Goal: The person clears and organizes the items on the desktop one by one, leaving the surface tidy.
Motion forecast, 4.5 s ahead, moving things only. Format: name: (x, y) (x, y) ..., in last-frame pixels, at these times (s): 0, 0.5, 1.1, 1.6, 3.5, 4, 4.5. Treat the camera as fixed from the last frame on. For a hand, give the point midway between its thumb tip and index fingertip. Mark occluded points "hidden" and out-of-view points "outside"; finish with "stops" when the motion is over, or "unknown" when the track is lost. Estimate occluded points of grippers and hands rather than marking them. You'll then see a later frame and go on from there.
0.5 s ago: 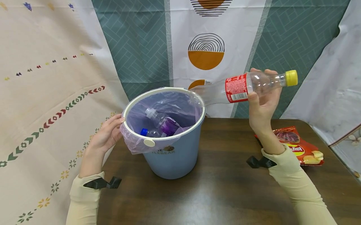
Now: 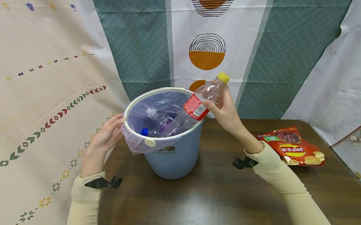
clear bottle with red label and yellow cap: (196, 107) (186, 122) (179, 119) stops
red Lay's chip bag: (291, 148) (291, 148) (291, 148) (291, 148) hidden (263, 130) (252, 116)
right hand: (206, 91) (201, 97) (231, 103) (268, 116) unknown

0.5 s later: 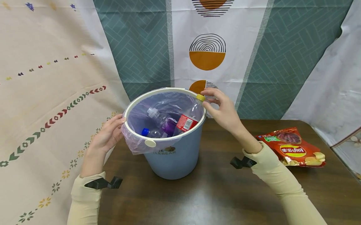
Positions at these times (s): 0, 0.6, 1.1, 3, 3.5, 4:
clear bottle with red label and yellow cap: (187, 122) (179, 119) stops
red Lay's chip bag: (292, 148) (292, 148) (292, 148) hidden (263, 131) (253, 117)
right hand: (201, 97) (232, 103) (268, 116) unknown

